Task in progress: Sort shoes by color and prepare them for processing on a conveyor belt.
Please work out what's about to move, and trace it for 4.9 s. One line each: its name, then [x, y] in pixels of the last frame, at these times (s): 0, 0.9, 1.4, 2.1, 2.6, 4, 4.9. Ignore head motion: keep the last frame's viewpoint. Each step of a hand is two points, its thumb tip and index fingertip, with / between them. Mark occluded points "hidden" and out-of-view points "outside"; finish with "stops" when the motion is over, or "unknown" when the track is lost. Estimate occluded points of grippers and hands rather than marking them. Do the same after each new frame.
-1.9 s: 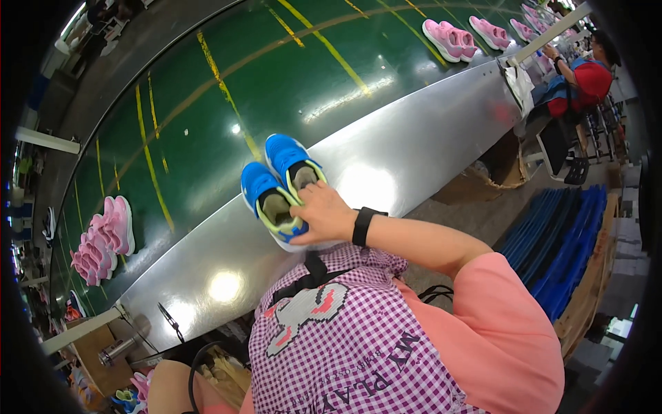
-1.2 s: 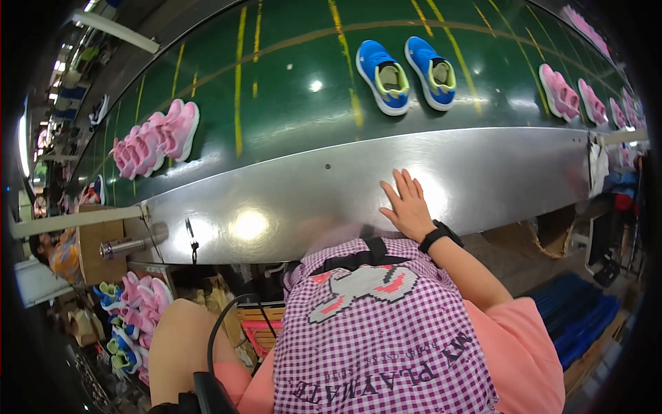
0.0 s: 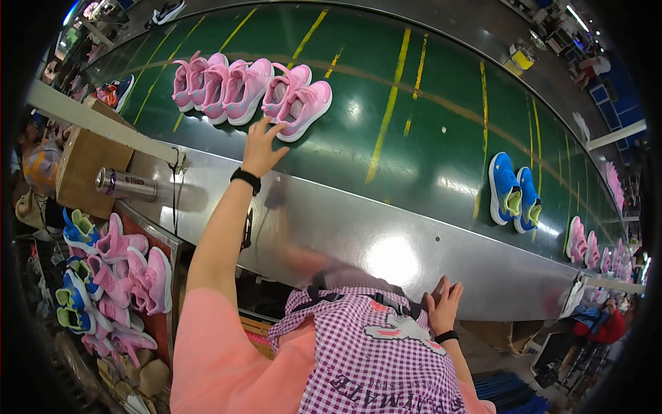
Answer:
pink strap sneaker: [305, 111] [341, 178] [352, 189] [403, 249] [399, 256] [395, 256] [390, 254]
pink strap sneaker: [283, 93] [304, 191] [316, 209] stops
left hand: [286, 149]/[285, 128] [348, 225]/[339, 206] [369, 235]/[367, 229] [409, 264]/[418, 249] [399, 279]/[408, 269] [390, 280]/[403, 271] [389, 245]/[393, 238]
right hand: [428, 298]/[447, 279] [421, 284]/[444, 263] [440, 284]/[449, 264] [408, 269]/[412, 249] [410, 274]/[409, 257] [407, 260]/[406, 273] [397, 274]/[402, 261]

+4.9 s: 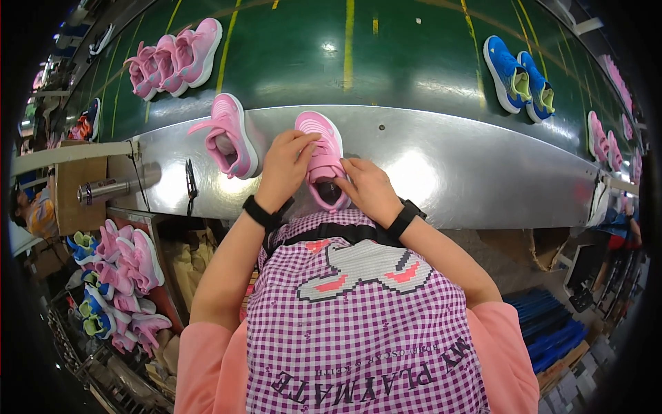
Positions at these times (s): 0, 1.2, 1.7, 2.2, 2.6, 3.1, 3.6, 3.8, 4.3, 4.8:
pink strap sneaker: [324, 160] [411, 125] [402, 128] [402, 128] [402, 128] [402, 128] [402, 128] [402, 128] [402, 128] [410, 123]
pink strap sneaker: [231, 136] [228, 139] [310, 151] [311, 150] [306, 150] [306, 148] [321, 148] [322, 148] [331, 138] [370, 133]
left hand: [313, 149]/[316, 140] [244, 173]/[238, 164] [315, 179]/[302, 164] [320, 166]/[323, 150] [323, 169]/[327, 154] [284, 137]/[287, 145] [324, 144]/[321, 162] [326, 148]/[320, 166] [311, 162]/[307, 175] [320, 178]/[308, 157]
right hand: [339, 181]/[344, 165] [430, 146]/[435, 148] [335, 156]/[336, 136] [343, 152]/[342, 144] [336, 160]/[330, 139] [310, 190]/[322, 182] [327, 181]/[340, 181] [328, 181]/[341, 183] [332, 170]/[343, 170] [376, 187]/[384, 160]

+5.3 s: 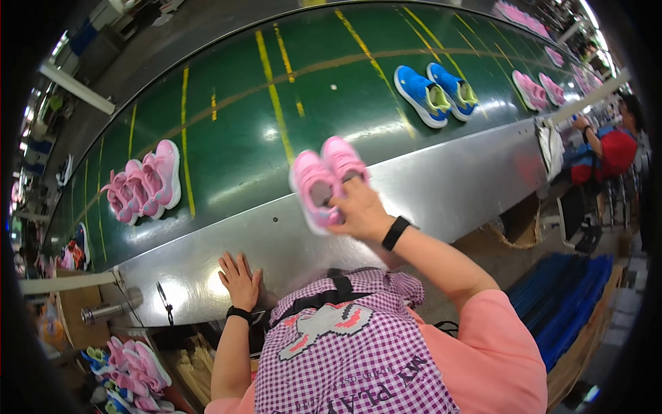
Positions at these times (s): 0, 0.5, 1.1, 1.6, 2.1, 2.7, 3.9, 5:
pink strap sneaker: [348, 169] [370, 103] [364, 105] stops
pink strap sneaker: [317, 190] [342, 120] stops
pair of pink sneakers: [122, 196] [122, 196] [122, 196] [122, 196] [132, 191] [134, 269] [128, 309] [130, 312]
pair of pink sneakers: [154, 180] [154, 180] [154, 180] [154, 180] [154, 180] [154, 180] [154, 180] [180, 210]
left hand: [258, 273]/[238, 255] [262, 273]/[242, 257] [268, 270]/[247, 254] [169, 222]/[154, 214] [160, 204]/[148, 201] [159, 273]/[152, 276] [146, 312]/[130, 306] [205, 209]/[197, 208]
right hand: [332, 224]/[335, 205] [364, 151]/[363, 125] [363, 232]/[366, 205] [367, 230]/[373, 204] [368, 233]/[381, 206] [367, 213]/[375, 188] [359, 219]/[366, 193] [346, 208]/[354, 186]

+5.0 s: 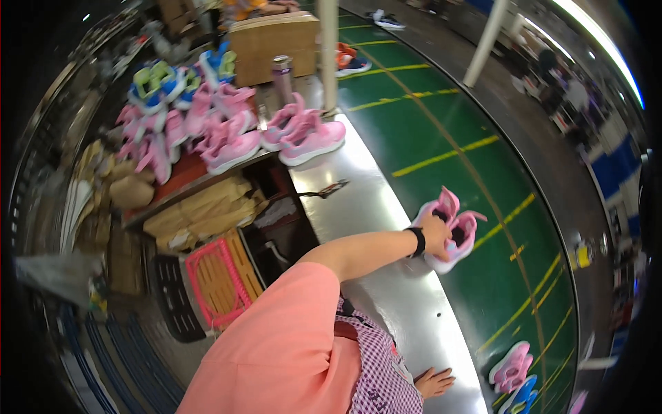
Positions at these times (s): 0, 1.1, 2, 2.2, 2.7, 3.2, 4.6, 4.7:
pair of pink sneakers: [445, 233] [386, 257] [246, 21] [260, 7] [263, 14] [276, 8] stops
navy and orange sneaker: [353, 66] [353, 66] [353, 66] [353, 66] [353, 66] [353, 66] [367, 93] [374, 96]
navy and orange sneaker: [345, 55] [345, 55] [345, 55] [345, 55] [345, 55] [345, 55] [347, 83] [351, 85]
left hand: [444, 259]/[440, 245] [373, 300]/[375, 281] [259, 40]/[244, 33] [276, 16]/[263, 11] [273, 22]/[264, 9] [333, 104]/[338, 102] [357, 99]/[349, 97] [361, 103]/[354, 100]
right hand: [433, 368]/[450, 369] [432, 365]/[449, 367] [408, 281]/[424, 291] [393, 276]/[412, 280] [389, 279]/[409, 280] [386, 276]/[405, 278] [373, 273]/[393, 278] [375, 274]/[394, 280]

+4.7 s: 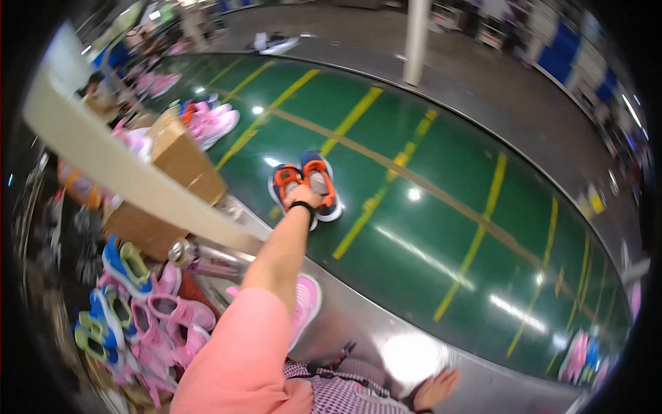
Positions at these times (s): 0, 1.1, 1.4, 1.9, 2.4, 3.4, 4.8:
navy and orange sneaker: [322, 186] [463, 393] [460, 390] outside [512, 413] [536, 413] [548, 413]
navy and orange sneaker: [287, 189] [461, 377] [446, 369] [443, 377] [442, 379] outside outside
left hand: [309, 199]/[297, 196] [438, 395]/[434, 385] [429, 387]/[421, 376] [426, 391]/[422, 387] [430, 395]/[428, 391] outside outside/[548, 413]
right hand: [429, 378]/[446, 369] [438, 403]/[464, 389] [447, 404]/[471, 388] outside/[510, 408] outside/[511, 411] outside/[536, 406] outside

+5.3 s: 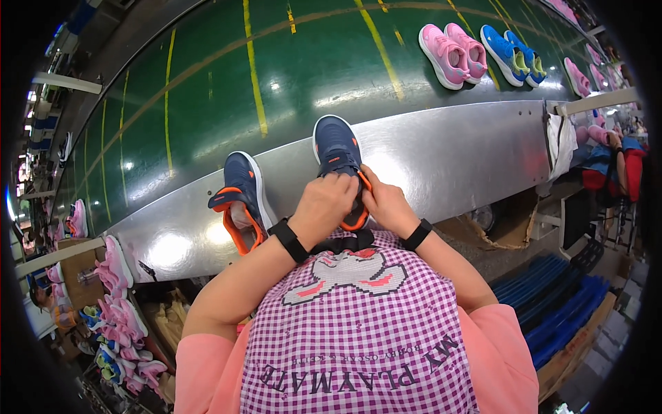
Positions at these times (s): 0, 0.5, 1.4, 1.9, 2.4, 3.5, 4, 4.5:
navy and orange sneaker: [340, 171] [342, 171] [343, 172] [342, 174] [341, 173] [369, 154] stops
navy and orange sneaker: [244, 203] [244, 203] [244, 203] [244, 203] [244, 203] [270, 200] stops
left hand: [346, 199]/[355, 182] [346, 201]/[359, 179] [347, 197]/[356, 186] [349, 197]/[365, 181] [355, 192]/[364, 182] [266, 212]/[255, 200] [264, 215]/[251, 200] [267, 214]/[274, 197]
right hand: [365, 193]/[366, 168] [366, 196]/[368, 167] [370, 174]/[372, 189] [363, 180]/[367, 197] [380, 169]/[374, 185] [346, 165]/[339, 142] [297, 176]/[300, 184] [295, 180]/[299, 189]

